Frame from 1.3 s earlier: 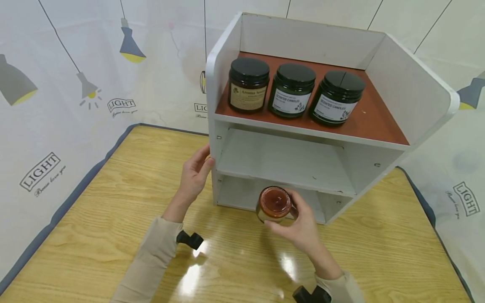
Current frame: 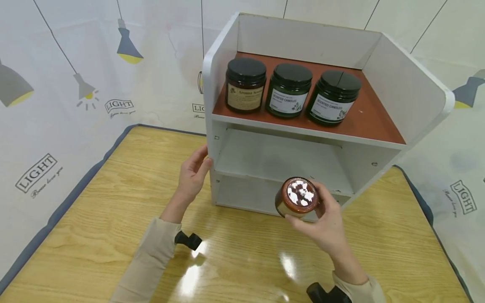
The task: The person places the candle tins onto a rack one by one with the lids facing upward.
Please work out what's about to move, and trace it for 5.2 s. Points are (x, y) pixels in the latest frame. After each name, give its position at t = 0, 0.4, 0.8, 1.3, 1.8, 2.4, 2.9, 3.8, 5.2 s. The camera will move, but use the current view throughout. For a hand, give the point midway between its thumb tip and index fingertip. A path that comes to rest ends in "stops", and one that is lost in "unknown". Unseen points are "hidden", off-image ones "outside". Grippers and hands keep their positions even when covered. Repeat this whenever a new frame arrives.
amber candle jar with black lid and tan label: (297, 199) (303, 198) (311, 195) (325, 191) (348, 186) (371, 183) (396, 177) (414, 140) (390, 109)
right hand: (291, 198) (296, 197) (304, 195) (317, 191) (340, 182) (367, 177) (393, 174) (412, 132) (380, 106)

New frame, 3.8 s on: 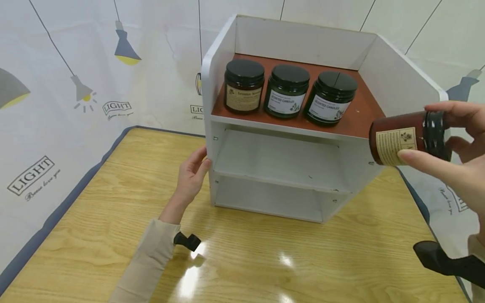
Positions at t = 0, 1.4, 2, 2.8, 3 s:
amber candle jar with black lid and tan label: (409, 139) (385, 109) (377, 108) (374, 105) (373, 105)
right hand: (408, 131) (376, 106) (369, 104) (363, 101) (362, 101)

